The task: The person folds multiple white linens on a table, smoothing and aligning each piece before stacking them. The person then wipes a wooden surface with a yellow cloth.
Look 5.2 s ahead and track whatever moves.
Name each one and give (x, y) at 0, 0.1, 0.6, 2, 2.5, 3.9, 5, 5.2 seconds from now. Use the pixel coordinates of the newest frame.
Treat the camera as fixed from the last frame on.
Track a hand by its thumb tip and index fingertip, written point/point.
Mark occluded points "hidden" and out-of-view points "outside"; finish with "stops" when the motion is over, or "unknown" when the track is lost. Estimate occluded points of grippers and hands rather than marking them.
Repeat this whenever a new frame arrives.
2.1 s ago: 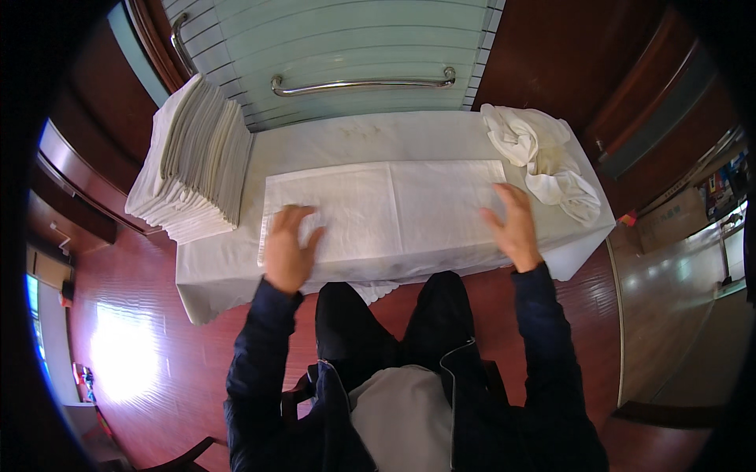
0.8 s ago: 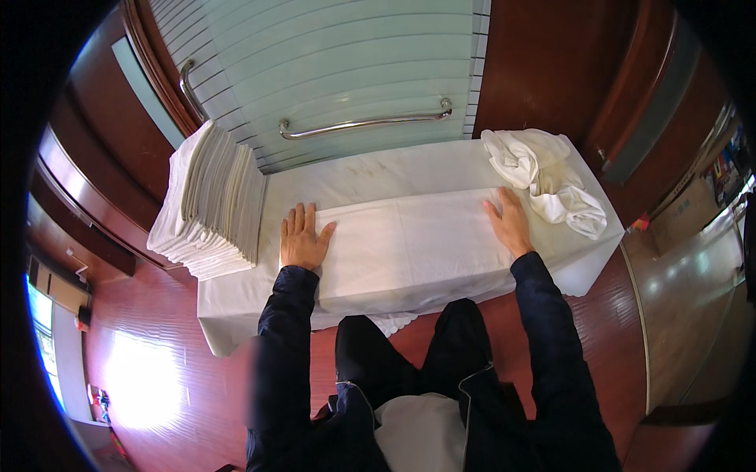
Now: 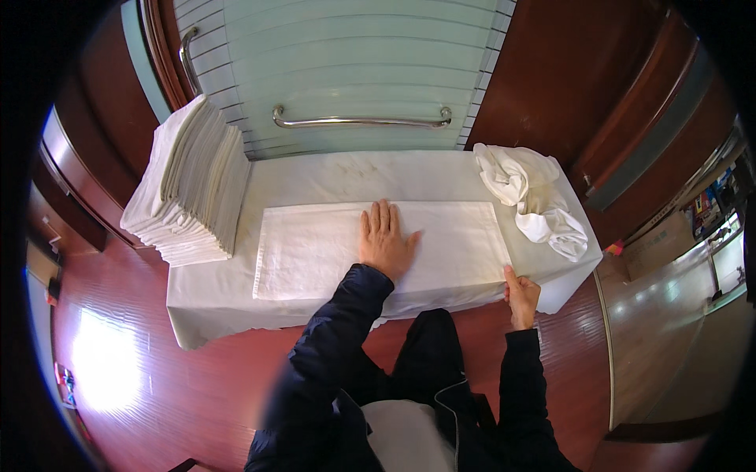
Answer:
white linen cloth: (384, 248) (382, 249) (384, 247) (333, 246) (330, 241) (319, 247) (330, 241) (240, 201)
left hand: (417, 231)/(392, 203) (419, 234)/(393, 205) (381, 206)/(374, 193) (284, 239)/(295, 231) (283, 237)/(287, 227) (273, 274)/(265, 252) (249, 279)/(246, 268) (213, 265)/(198, 250)
right hand: (508, 267)/(509, 289) (508, 267)/(510, 289) (494, 190)/(498, 209) (342, 299)/(343, 279) (349, 243)/(352, 226) (353, 242)/(360, 212) (270, 282)/(271, 269) (269, 216)/(274, 211)

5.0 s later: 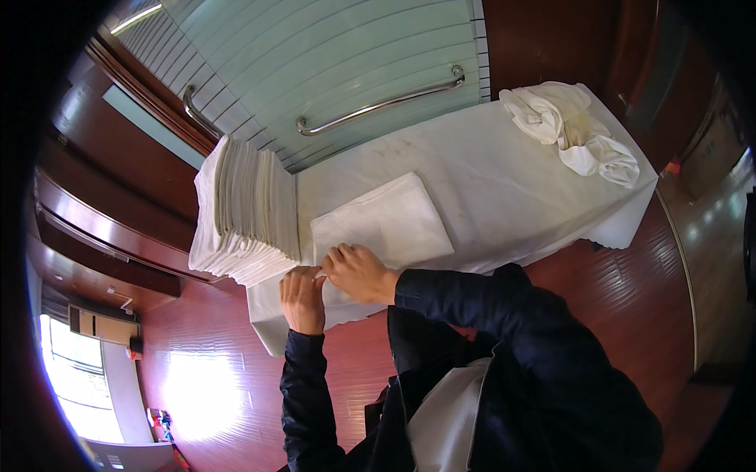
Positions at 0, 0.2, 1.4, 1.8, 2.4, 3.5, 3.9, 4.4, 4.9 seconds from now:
white linen cloth: (384, 224) (287, 214) (297, 189) (182, 198) (205, 190) (206, 202) stops
white linen pillowcase: (533, 118) (533, 118) (533, 118) (533, 118) (533, 118) (533, 118) (509, 116) (453, 232) (547, 224)
left hand: (318, 279)/(314, 269) (282, 275)/(265, 266) (258, 231)/(259, 223) (180, 250)/(180, 251) (208, 230)/(203, 222) (361, 229)/(348, 216) (422, 231)/(416, 221) (428, 231)/(424, 221) (492, 241)/(525, 243)
right hand: (339, 276)/(337, 264) (317, 219)/(321, 213) (349, 92)/(364, 97) (194, 131)/(207, 126) (224, 141)/(221, 141) (550, 133)/(565, 119) (509, 117)/(517, 116) (491, 263)/(468, 249) (587, 221)/(552, 218)

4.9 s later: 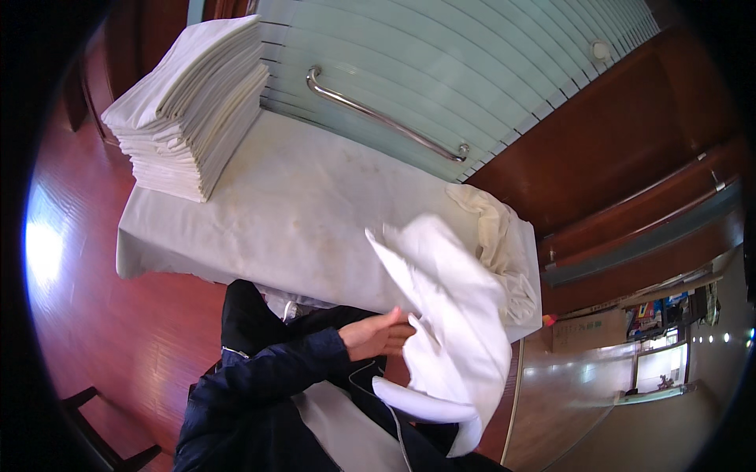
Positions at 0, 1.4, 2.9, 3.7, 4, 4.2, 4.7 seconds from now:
white linen pillowcase: (451, 319) (386, 227) (371, 245) (391, 261) (378, 272) (393, 276) (470, 192)
left hand: (399, 306)/(419, 320) (143, 230)/(189, 187) (271, 221)/(262, 225) (221, 180)/(236, 186) (195, 180)/(210, 184) (161, 201)/(170, 206) (246, 7)/(269, 18)
right hand: (488, 336)/(461, 317) (570, 268)/(549, 237) (433, 318)/(438, 298) (507, 308)/(507, 295) (493, 332)/(494, 315) (547, 361)/(542, 349) (627, 263)/(620, 248)

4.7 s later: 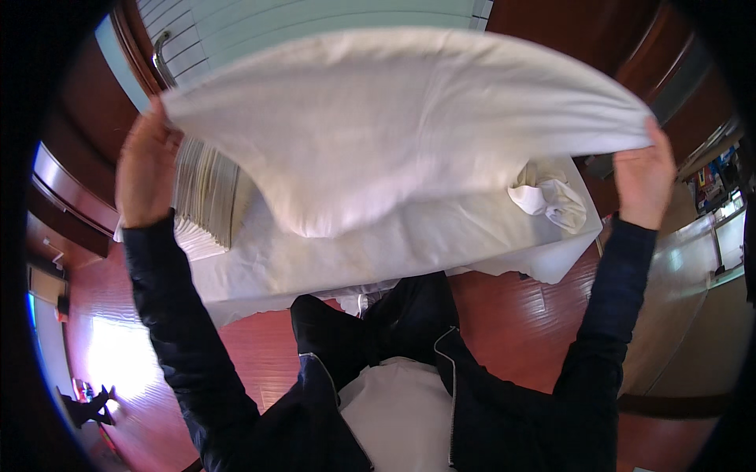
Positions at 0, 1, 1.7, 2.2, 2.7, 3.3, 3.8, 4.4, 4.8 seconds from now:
white linen pillowcase: (396, 130) (381, 234) (371, 236) (381, 231) stops
left hand: (149, 115)/(174, 104) (236, 293)/(240, 303) (265, 234)/(247, 224) (272, 212)/(260, 209) (267, 213)/(267, 209) (270, 209)/(263, 206) (268, 211)/(262, 208) (272, 208)/(264, 211) (317, 235)/(315, 229)
right hand: (646, 125)/(632, 110) (525, 263)/(518, 262) (478, 234)/(481, 222) (481, 189)/(499, 176) (474, 180)/(484, 176) (446, 250)/(448, 248) (468, 221)/(471, 221) (461, 190)/(465, 194) (446, 229)/(449, 225)

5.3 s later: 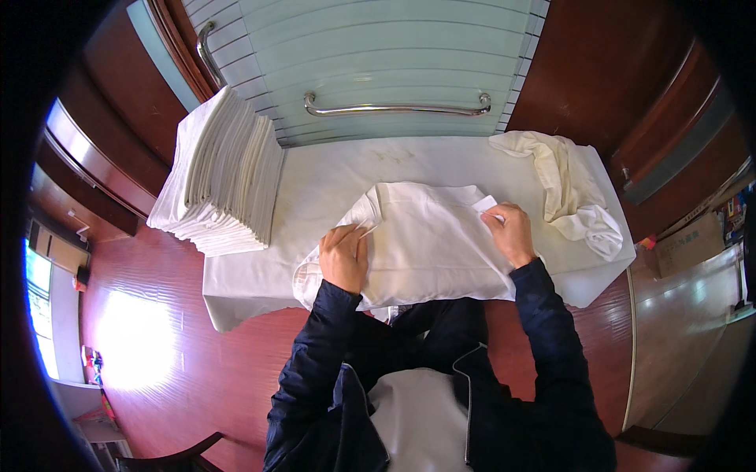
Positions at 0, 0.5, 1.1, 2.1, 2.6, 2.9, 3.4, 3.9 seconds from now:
white linen pillowcase: (416, 245) (427, 238) (436, 248) (418, 264) (417, 269) (431, 295) (433, 363) (422, 248)
left hand: (363, 239)/(363, 230) (310, 207)/(308, 206) (222, 238)/(225, 235) (243, 243)/(244, 236) (241, 254)/(243, 249) (215, 286)/(212, 274) (248, 357)/(239, 342) (268, 223)/(265, 219)
right hand: (486, 217)/(489, 216) (556, 197)/(559, 195) (607, 225)/(611, 225) (560, 262)/(555, 256) (583, 252)/(582, 245) (631, 261)/(632, 252) (616, 315)/(624, 303) (572, 187)/(574, 181)

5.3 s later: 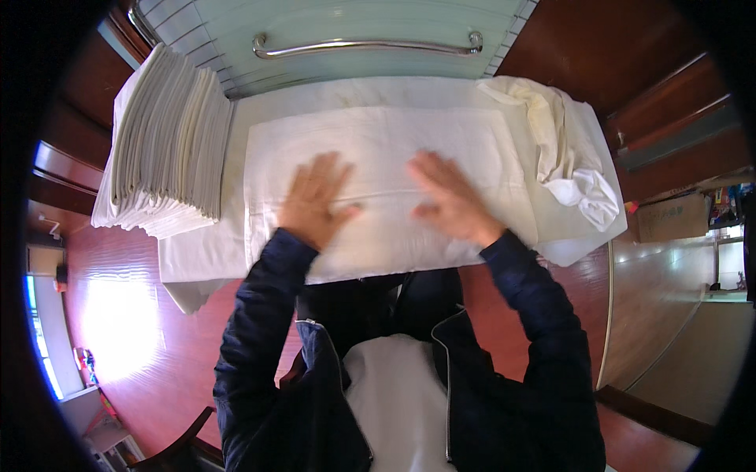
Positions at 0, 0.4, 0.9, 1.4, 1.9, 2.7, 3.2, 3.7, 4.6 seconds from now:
white linen pillowcase: (387, 191) (387, 191) (386, 194) (389, 205) (389, 195) (393, 241) (393, 216) (388, 180) (382, 179)
left hand: (345, 207)/(336, 165) (353, 257)/(340, 208) (260, 275)/(259, 270) (254, 265)/(264, 284) (263, 277)/(252, 279) (242, 327)/(244, 320) (216, 233)/(218, 238) (252, 149)/(246, 153) (291, 174)/(269, 144)
right hand: (425, 207)/(432, 162) (402, 264)/(399, 212) (531, 245)/(533, 253) (532, 231)/(530, 253) (522, 245)/(528, 255) (549, 295)/(549, 281) (566, 210)/(562, 209) (513, 138)/(523, 149) (466, 164)/(485, 134)

